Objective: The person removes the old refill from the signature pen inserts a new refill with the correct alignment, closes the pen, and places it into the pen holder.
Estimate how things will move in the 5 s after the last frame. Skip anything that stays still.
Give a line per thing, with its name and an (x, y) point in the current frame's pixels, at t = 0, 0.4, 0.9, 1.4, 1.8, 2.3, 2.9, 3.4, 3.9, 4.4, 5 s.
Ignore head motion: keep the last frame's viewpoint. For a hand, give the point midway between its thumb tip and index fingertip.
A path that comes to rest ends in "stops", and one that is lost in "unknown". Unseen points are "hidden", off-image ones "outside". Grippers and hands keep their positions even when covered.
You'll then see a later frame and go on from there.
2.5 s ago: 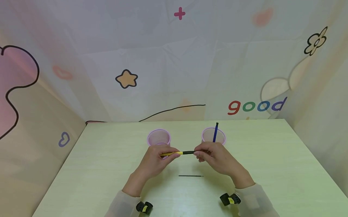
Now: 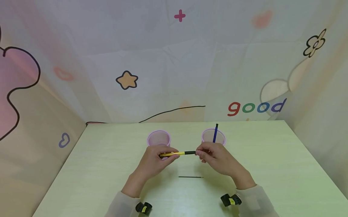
yellow and black pen: (178, 153) (178, 154) (178, 154) (177, 152) (177, 148) (177, 147) (177, 143) stops
left hand: (180, 153) (180, 153) (180, 153) (180, 151) (178, 148) (175, 146) (174, 144) (173, 143) (173, 143) (173, 142) (176, 139)
right hand: (197, 153) (196, 153) (192, 153) (192, 151) (193, 148) (194, 146) (195, 143) (196, 142) (194, 141) (192, 141) (189, 143)

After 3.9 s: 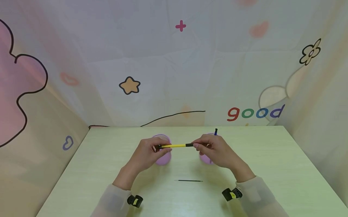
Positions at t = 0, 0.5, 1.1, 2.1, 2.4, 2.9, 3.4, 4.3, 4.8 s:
yellow and black pen: (178, 145) (178, 146) (179, 145) (184, 147) (186, 147) (189, 147) (193, 147) (203, 148) (209, 144)
left hand: (173, 147) (174, 146) (176, 143) (182, 136) (187, 138) (190, 140) (191, 139) (199, 141) (203, 144)
right hand: (194, 145) (192, 145) (188, 147) (188, 151) (188, 151) (190, 149) (193, 148) (202, 147) (208, 138)

